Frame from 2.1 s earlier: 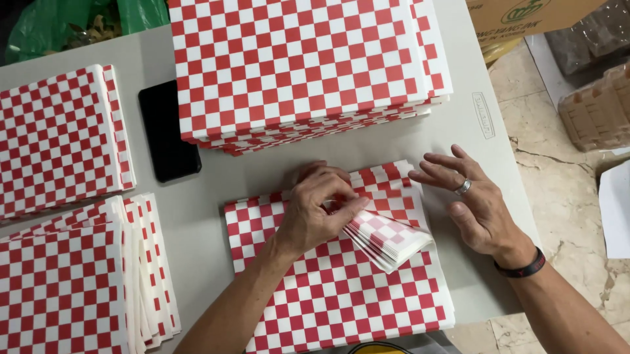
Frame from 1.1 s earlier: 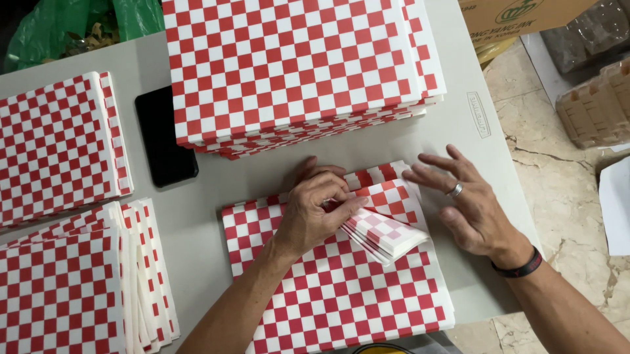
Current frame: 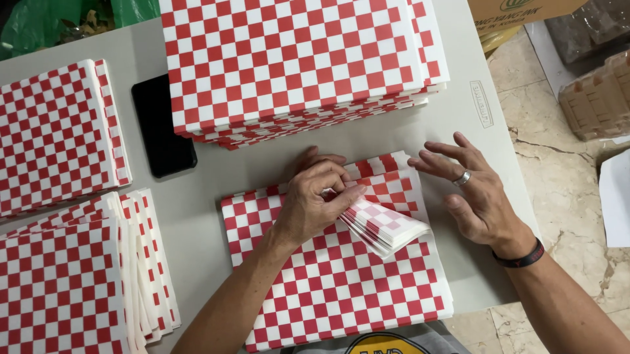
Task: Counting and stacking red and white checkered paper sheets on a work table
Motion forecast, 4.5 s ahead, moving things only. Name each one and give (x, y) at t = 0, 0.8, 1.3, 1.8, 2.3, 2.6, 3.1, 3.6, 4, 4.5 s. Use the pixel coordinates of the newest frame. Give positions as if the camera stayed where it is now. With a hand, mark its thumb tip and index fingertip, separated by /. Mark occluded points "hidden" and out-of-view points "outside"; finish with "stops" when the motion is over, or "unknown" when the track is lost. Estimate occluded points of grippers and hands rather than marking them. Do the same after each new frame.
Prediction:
batch of pinkish-red and white checkered paper sheets: (337, 256) (336, 255) (335, 255) (335, 255) (336, 254) (340, 255) (341, 255) (340, 256) (338, 261) (335, 268)
right hand: (448, 200)/(426, 155) (433, 205)/(409, 167) (432, 197)/(411, 158) (437, 207)/(411, 164) (434, 198)/(411, 159) (428, 213)/(403, 173) (441, 202)/(418, 159) (440, 211)/(414, 163) (433, 206)/(414, 161) (425, 224)/(393, 179)

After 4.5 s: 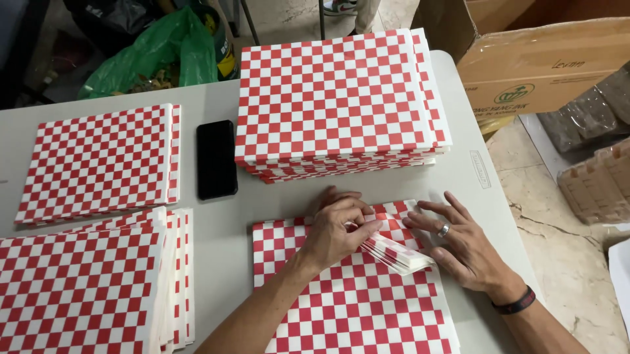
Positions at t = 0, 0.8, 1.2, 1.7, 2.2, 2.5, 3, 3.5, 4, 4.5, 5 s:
batch of pinkish-red and white checkered paper sheets: (352, 290) (352, 284) (354, 282) (360, 275) stops
left hand: (380, 227)/(361, 231) (384, 224)/(368, 229) (379, 223)/(361, 233) (388, 225)/(371, 227) (384, 217)/(364, 230) (385, 218)/(366, 225) (384, 224)/(375, 208) (383, 219)/(366, 231) (382, 222)/(375, 208) (384, 222)/(366, 229) (381, 218)/(369, 231)
right hand: (434, 253)/(407, 215) (447, 241)/(422, 201) (447, 237)/(422, 199) (449, 244)/(423, 201) (439, 236)/(420, 198) (431, 244)/(412, 205) (458, 237)/(438, 195) (436, 242)/(417, 206) (457, 232)/(437, 195) (434, 245)/(413, 209) (440, 235)/(422, 201)

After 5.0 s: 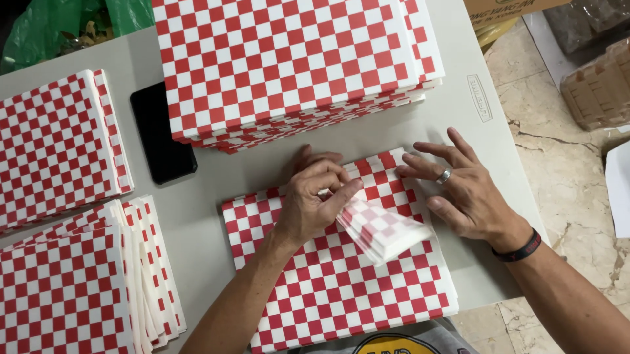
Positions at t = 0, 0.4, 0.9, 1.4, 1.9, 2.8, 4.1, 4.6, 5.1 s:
batch of pinkish-red and white checkered paper sheets: (340, 255) (341, 252) (340, 253) (341, 253) (341, 253) (342, 253) (340, 254) (337, 266) (335, 312)
left hand: (359, 186)/(347, 202) (364, 189)/(342, 202) (362, 187)/(341, 200) (360, 184)/(339, 201) (363, 187)/(345, 198) (366, 191)/(353, 186) (359, 184)/(341, 201) (347, 198)/(361, 178) (221, 295)/(162, 251)
right hand: (429, 200)/(407, 158) (435, 212)/(406, 173) (427, 206)/(403, 163) (442, 195)/(417, 155) (431, 210)/(402, 167) (441, 203)/(412, 159) (426, 207)/(398, 168) (412, 214)/(410, 194) (439, 248)/(425, 228)

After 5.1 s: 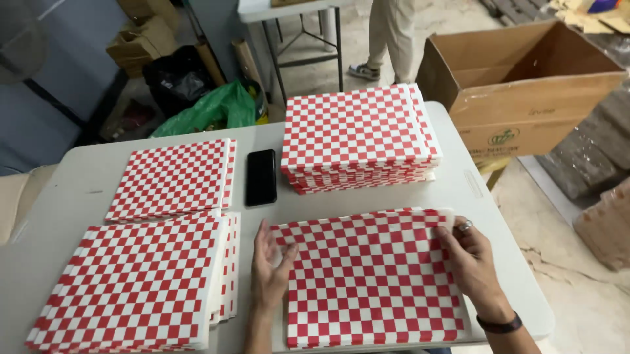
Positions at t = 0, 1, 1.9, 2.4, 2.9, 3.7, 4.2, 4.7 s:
batch of pinkish-red and white checkered paper sheets: (369, 275) (377, 198) (367, 122) stops
left hand: (296, 248)/(262, 220) (300, 227)/(288, 201) (317, 123)/(315, 120) (333, 174)/(330, 146) (288, 124)/(287, 119) (291, 154)/(294, 144) (296, 167)/(292, 144) (299, 166)/(293, 144)
right hand: (440, 229)/(432, 222) (465, 209)/(462, 197) (415, 106)/(419, 108) (422, 110)/(425, 113) (422, 114)/(427, 113) (424, 109)/(427, 106) (421, 111)/(426, 108) (422, 108)/(431, 106)

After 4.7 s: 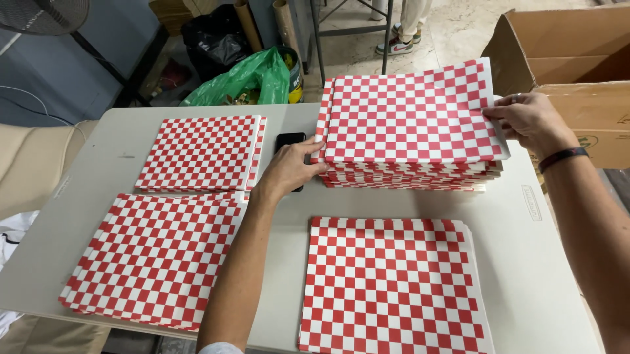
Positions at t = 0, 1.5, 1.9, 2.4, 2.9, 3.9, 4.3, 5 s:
batch of red and white checkered paper sheets: (157, 256) (157, 256) (161, 262) (156, 265) (148, 271) (140, 274) (143, 272) (144, 270)
left hand: (328, 166)/(325, 140) (105, 233)/(82, 235) (114, 237)/(97, 242) (116, 237)/(105, 242) (119, 236)/(101, 242) (119, 236)/(104, 247) (119, 235)/(103, 248) (83, 248)/(75, 236)
right hand: (482, 110)/(494, 109) (459, 222)/(461, 208) (259, 272)/(272, 254) (208, 263)/(239, 240) (214, 268)/(227, 224) (201, 250)/(214, 213) (202, 242)/(236, 215) (215, 246)/(214, 229)

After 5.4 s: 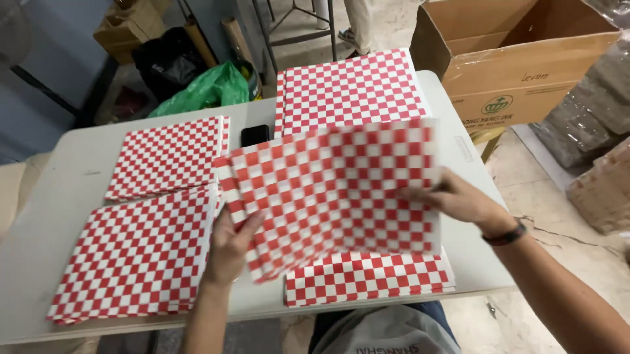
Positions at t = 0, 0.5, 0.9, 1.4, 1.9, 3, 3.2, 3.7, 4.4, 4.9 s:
batch of red and white checkered paper sheets: (333, 197) (373, 199) (376, 191) (368, 195) (363, 193) (387, 241) (390, 243) (385, 246) (384, 252) (384, 257)
left hand: (267, 216)/(263, 198) (291, 218)/(287, 197) (300, 209)/(296, 199) (296, 221)/(294, 211) (302, 221)/(295, 203) (322, 241)/(330, 223) (319, 252)/(339, 227) (314, 245)/(335, 220) (319, 242)/(331, 214) (321, 249)/(328, 214)
right hand: (399, 193)/(389, 185) (438, 195)/(431, 187) (421, 179)/(418, 157) (420, 193)/(422, 167) (418, 200)/(414, 174) (424, 228)/(423, 218) (429, 221)/(425, 218) (419, 213)/(420, 214) (408, 199)/(417, 207) (407, 199)/(411, 200)

